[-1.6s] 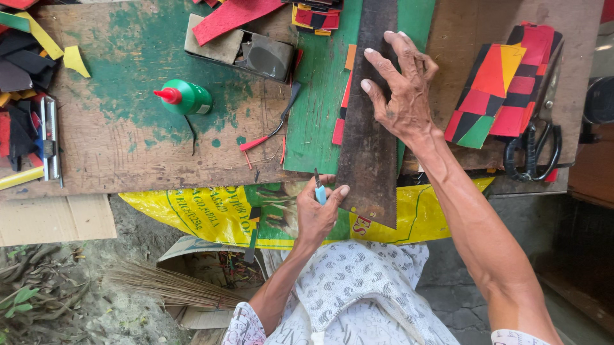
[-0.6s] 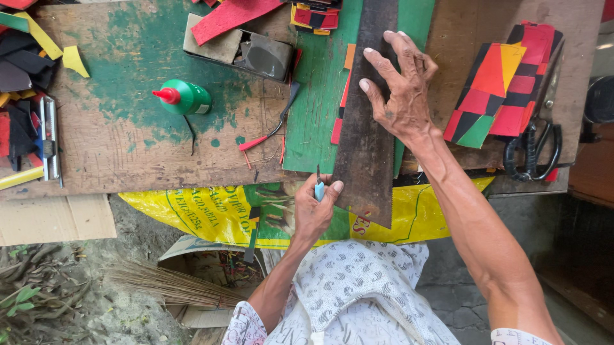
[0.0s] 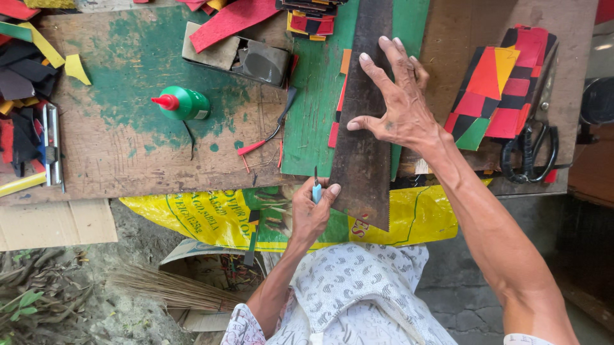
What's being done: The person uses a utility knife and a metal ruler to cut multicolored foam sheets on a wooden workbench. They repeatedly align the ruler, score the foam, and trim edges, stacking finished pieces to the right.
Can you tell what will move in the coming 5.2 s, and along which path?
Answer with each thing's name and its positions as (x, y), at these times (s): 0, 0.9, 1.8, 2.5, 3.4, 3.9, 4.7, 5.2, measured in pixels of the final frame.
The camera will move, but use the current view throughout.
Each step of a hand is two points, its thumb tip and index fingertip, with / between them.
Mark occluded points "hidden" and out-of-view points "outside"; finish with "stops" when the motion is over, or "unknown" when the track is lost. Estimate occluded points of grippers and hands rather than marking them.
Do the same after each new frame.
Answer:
light blue utility knife: (317, 193) (346, 77) (347, 71) (346, 79) (341, 121) (337, 151) (330, 170) (345, 69)
left hand: (336, 186)/(334, 185) (347, 83)/(349, 72) (349, 76)/(347, 80) (348, 85)/(346, 90) (342, 133)/(344, 128) (338, 162)/(337, 152) (330, 175)/(331, 165) (347, 74)/(346, 72)

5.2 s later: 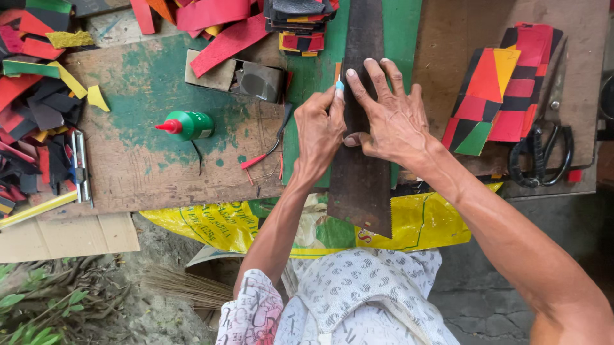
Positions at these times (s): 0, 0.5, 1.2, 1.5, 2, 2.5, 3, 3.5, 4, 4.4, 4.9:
light blue utility knife: (340, 87) (341, 84) (338, 109) (337, 111) (338, 111) (337, 115) (336, 137) (331, 160) (335, 107) (337, 107) (338, 116)
left hand: (341, 92)/(341, 89) (343, 94)/(342, 99) (339, 120)/(339, 123) (337, 118)/(338, 116) (340, 123)/(339, 125) (340, 130)/(340, 129) (335, 148)/(335, 140) (329, 162)/(331, 156) (336, 113)/(336, 110) (337, 114)/(336, 119) (339, 127)/(338, 128)
right hand: (353, 146)/(351, 74) (356, 143)/(350, 74) (355, 139)/(350, 71) (357, 141)/(346, 72) (355, 143)/(340, 71) (354, 143)/(340, 71) (352, 143)/(339, 71) (351, 145)/(340, 71) (353, 143)/(347, 72) (352, 142)/(342, 72) (354, 142)/(342, 69)

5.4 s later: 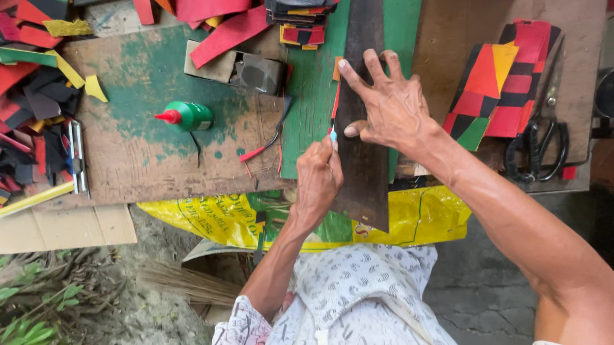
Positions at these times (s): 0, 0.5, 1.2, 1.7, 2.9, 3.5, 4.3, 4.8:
light blue utility knife: (333, 137) (331, 147) (338, 99) (337, 111) (324, 142) (332, 126) (330, 154) (315, 159)
left hand: (332, 145)/(334, 137) (329, 156)/(330, 146) (338, 106)/(338, 108) (338, 124)/(339, 123) (322, 151)/(322, 140) (333, 131)/(334, 129) (330, 161)/(330, 153) (317, 166)/(317, 156)
right hand: (351, 136)/(342, 61) (350, 135)/(346, 63) (353, 133)/(350, 70) (353, 131)/(352, 70) (345, 129)/(336, 86) (349, 130)/(330, 89) (350, 127)/(328, 79) (350, 128)/(328, 87)

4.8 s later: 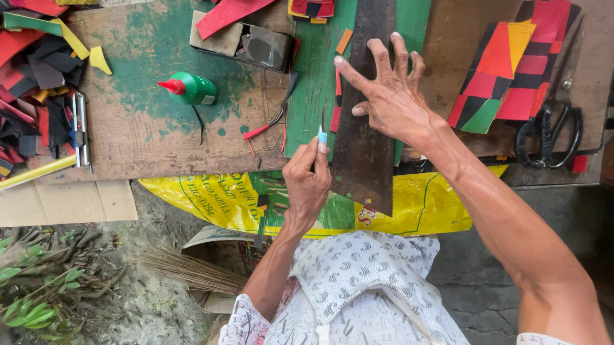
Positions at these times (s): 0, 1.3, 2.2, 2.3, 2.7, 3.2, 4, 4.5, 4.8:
light blue utility knife: (322, 140) (336, 137) (258, 166) (244, 162) (242, 157) (341, 160) (361, 148) (362, 150) (358, 161)
dark metal saw blade: (368, 98) (368, 98) (330, 107) (320, 107) (315, 103) (334, 104) stops
patchwork foam piece with orange corners: hidden hidden (374, 89) (370, 86) (394, 93) (389, 102) (395, 100) stops
thin red and black foam strip: (338, 100) (338, 100) (353, 104) (355, 104) (363, 107) (366, 119) (374, 118) stops
left hand: (324, 146)/(324, 137) (338, 145)/(337, 142) (274, 164)/(270, 156) (260, 158)/(255, 149) (258, 151)/(252, 143) (338, 168)/(340, 158) (363, 153)/(366, 145) (363, 160)/(362, 149) (359, 171)/(359, 159)
right hand: (358, 112)/(338, 69) (352, 128)/(341, 88) (382, 80)/(394, 38) (367, 99)/(389, 32) (403, 75)/(411, 42) (393, 112)/(414, 53) (383, 131)/(371, 115) (381, 139)/(372, 114) (380, 141)/(371, 115)

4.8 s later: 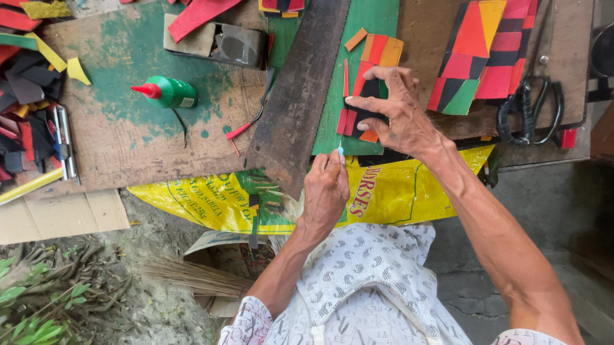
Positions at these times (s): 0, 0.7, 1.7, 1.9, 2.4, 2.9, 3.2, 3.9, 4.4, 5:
light blue utility knife: (341, 152) (321, 147) (284, 100) (287, 116) (339, 102) (224, 147) (244, 179) (258, 174) (254, 168) (228, 165)
dark metal saw blade: (300, 90) (300, 90) (300, 90) (300, 90) (300, 90) (300, 90) (300, 90) (291, 70) (286, 73) (265, 92)
patchwork foam piece with orange corners: (372, 88) (374, 86) (401, 105) (456, 60) (511, 34) (537, 33) stops
black patchwork foam piece with yellow wedge: hidden hidden hidden hidden hidden hidden outside outside outside (348, 92)
small orange foam offcut: (355, 39) (355, 39) (315, 100) (311, 117) (282, 123) (249, 130) (227, 135) stops
thin red and black foam strip: (344, 102) (344, 102) (344, 102) (344, 102) (340, 81) (210, 93) stops
patchwork foam piece with green corner: (465, 57) (465, 57) (465, 57) (483, 18) hidden hidden hidden hidden hidden hidden
red and black checkered foam piece: (507, 43) (507, 43) (507, 43) outside hidden hidden hidden hidden hidden hidden
left hand: (342, 162)/(341, 151) (331, 145)/(317, 132) (304, 89)/(300, 85) (303, 107)/(299, 102) (344, 113)/(334, 112) (237, 134)/(218, 123) (259, 159)/(250, 164) (278, 161)/(266, 161) (264, 155)/(268, 160) (235, 154)/(239, 145)
right hand: (361, 131)/(349, 105) (380, 83)/(413, 20) (410, 89)/(422, 42) (464, 48)/outside (507, 38)/outside (433, 38)/(447, 1) outside outside outside (370, 91)/(384, 44)

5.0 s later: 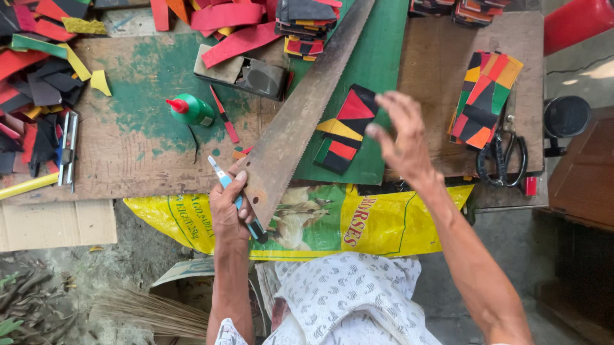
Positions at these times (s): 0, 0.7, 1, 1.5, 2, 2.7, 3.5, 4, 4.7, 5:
light blue utility knife: (229, 185) (233, 179) (237, 179) (305, 223) (305, 208) (303, 199) (302, 198) (302, 198) (279, 202) (271, 198)
dark metal saw blade: (302, 115) (298, 108) (304, 109) (354, 135) (344, 121) stops
black patchwork foam piece with yellow wedge: (346, 129) (339, 118) (341, 116) (322, 117) stops
left hand: (239, 175)/(242, 167) (240, 169)/(248, 158) (246, 167)/(254, 153) (316, 214)/(315, 203) (316, 197)/(316, 195) (317, 185)/(320, 193) (317, 184)/(318, 194) (316, 184)/(317, 194) (297, 193)/(290, 188) (292, 193)/(289, 195)
right hand: (365, 131)/(378, 96) (340, 166)/(346, 120) (341, 164)/(350, 118) (376, 118)/(388, 92) (337, 117)/(347, 85) (338, 110)/(343, 84) (339, 111)/(342, 84) (332, 128)/(339, 87) (329, 145)/(339, 85) (328, 145)/(340, 85)

